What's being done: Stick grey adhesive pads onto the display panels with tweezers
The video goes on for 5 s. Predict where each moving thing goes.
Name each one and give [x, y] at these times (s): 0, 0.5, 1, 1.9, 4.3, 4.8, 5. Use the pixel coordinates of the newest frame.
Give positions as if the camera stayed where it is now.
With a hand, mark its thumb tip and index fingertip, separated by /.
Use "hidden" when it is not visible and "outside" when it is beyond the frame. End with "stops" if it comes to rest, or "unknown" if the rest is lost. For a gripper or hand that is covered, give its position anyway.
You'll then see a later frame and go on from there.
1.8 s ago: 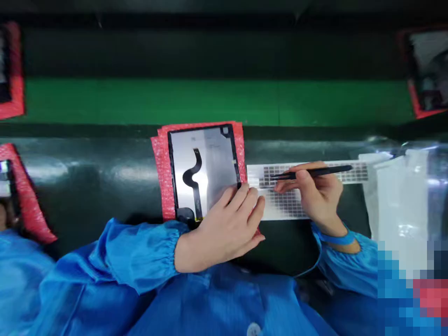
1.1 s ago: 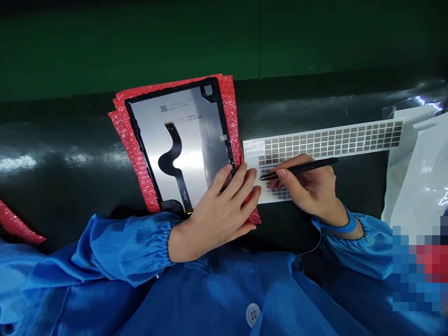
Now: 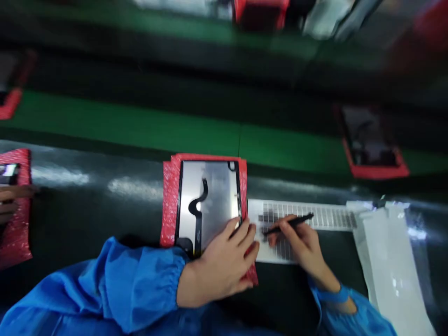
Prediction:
black tweezers: [288, 225] [264, 178] [206, 160] [200, 159] [345, 223] [314, 218] [294, 210]
display panel on red bubble wrap: [209, 207] [213, 197] [218, 200] [221, 195] [196, 104] stops
display panel on red bubble wrap: [371, 137] [371, 137] [371, 137] hidden [281, 121] [210, 209] [207, 205]
small grey adhesive pad: hidden [233, 191] [181, 183] [181, 181] hidden hidden hidden
left hand: [256, 280]/[257, 240] [246, 284]/[235, 239] [218, 256]/[215, 217] [207, 224]/[215, 197] [254, 106]/[257, 105] [182, 222]/[169, 202] [178, 220]/[173, 199]
right hand: [280, 220]/[276, 227] [257, 172]/[256, 181] [190, 158]/[200, 167] [184, 160]/[193, 170] [337, 213]/[320, 213] [300, 211]/[294, 210] [281, 207]/[277, 207]

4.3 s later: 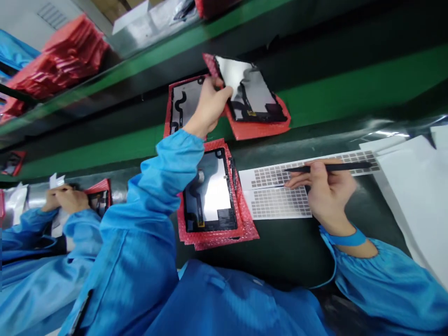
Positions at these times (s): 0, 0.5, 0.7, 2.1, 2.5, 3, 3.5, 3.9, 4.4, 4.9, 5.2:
black tweezers: [329, 167] [297, 172] [278, 170] [241, 154] [240, 154] [242, 154] [277, 176] [272, 192] [270, 190] [273, 178] [212, 155]
display panel on red bubble wrap: [249, 91] [203, 186] [203, 185] [205, 180] [205, 180] [205, 180] [205, 180] [205, 180] [205, 180] [204, 179] [217, 181]
small grey adhesive pad: hidden hidden hidden hidden hidden hidden hidden hidden [249, 198] [251, 195] [202, 173]
left hand: [223, 89]/[225, 87] [184, 199]/[175, 188] [183, 199]/[177, 186] [231, 202]/[228, 181] [232, 202]/[227, 177] [234, 202]/[227, 174] [234, 203]/[226, 176] [252, 243]/[254, 207] [251, 239]/[253, 205] [239, 236]/[243, 209] [203, 213]/[212, 189]
right hand: [313, 159]/[306, 165] [278, 168]/[281, 171] [262, 170]/[268, 173] [231, 153]/[237, 160] [230, 154]/[236, 160] [232, 155]/[235, 160] [267, 177]/[264, 178] [261, 194]/[257, 193] [258, 193]/[257, 194] [262, 178]/[265, 182] [207, 152]/[211, 157]

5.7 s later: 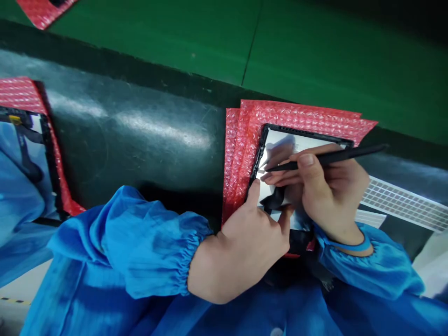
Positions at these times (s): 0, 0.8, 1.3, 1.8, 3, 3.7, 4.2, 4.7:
black tweezers: [326, 159] [320, 158] outside [430, 208] [404, 204] [405, 202] [378, 237] [371, 233]
display panel on red bubble wrap: [298, 187] [300, 186] [278, 190] [248, 178] hidden [243, 19] stops
small grey adhesive pad: hidden hidden [332, 184] [298, 184] hidden hidden hidden hidden
small grey adhesive pad: [260, 172] [261, 172] [255, 170] [248, 175] hidden hidden hidden hidden
left hand: [269, 227]/[285, 206] [271, 221]/[275, 207] [251, 180]/[228, 179] [256, 181]/[232, 175] unknown
right hand: [299, 150]/[288, 160] [288, 151]/[281, 159] outside/[414, 184] [416, 197]/[387, 191] [390, 200]/[367, 193] [380, 195]/[367, 194] [355, 228]/[350, 227] [347, 224]/[341, 223]

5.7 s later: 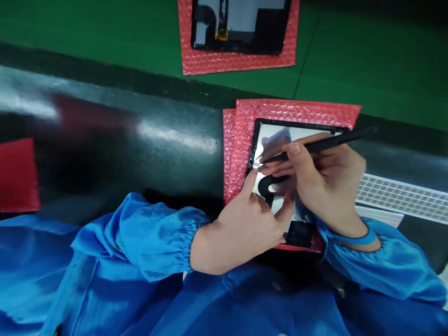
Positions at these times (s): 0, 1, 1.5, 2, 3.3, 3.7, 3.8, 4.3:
black tweezers: [318, 147] [310, 138] [368, 139] outside outside hidden hidden outside
display panel on red bubble wrap: [294, 182] [297, 186] [282, 180] [323, 207] hidden hidden hidden hidden
display panel on red bubble wrap: hidden hidden hidden hidden hidden outside outside [278, 213]
left hand: [279, 231]/[286, 191] [279, 229]/[291, 195] [267, 156]/[250, 157] [286, 146]/[273, 140] unknown

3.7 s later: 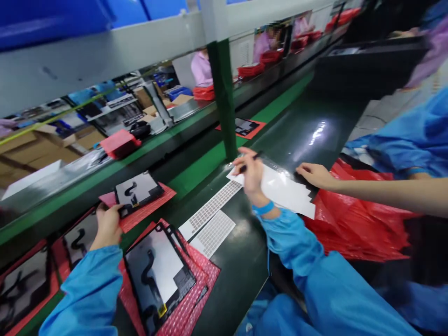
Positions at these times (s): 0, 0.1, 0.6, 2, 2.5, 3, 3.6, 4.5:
black tweezers: [249, 162] [283, 152] [203, 197] [197, 205] [201, 228] [193, 207] [195, 211] [184, 209]
display panel on red bubble wrap: [138, 193] [129, 202] [148, 278] [150, 257] stops
small grey adhesive pad: hidden hidden hidden hidden hidden hidden [186, 226] [175, 227]
left hand: [118, 191]/[119, 190] [111, 208]/[105, 200] [124, 321]/[104, 292] [192, 269]/[180, 237] [214, 266]/[198, 240] [210, 260]/[194, 240] [211, 261]/[194, 239] [194, 258]/[184, 244]
right hand: [245, 146]/[240, 150] [275, 138]/[268, 135] [196, 201]/[200, 206] [189, 213]/[191, 213] [198, 233]/[187, 230] [186, 213]/[189, 216] [188, 218]/[190, 219] [175, 211]/[182, 215]

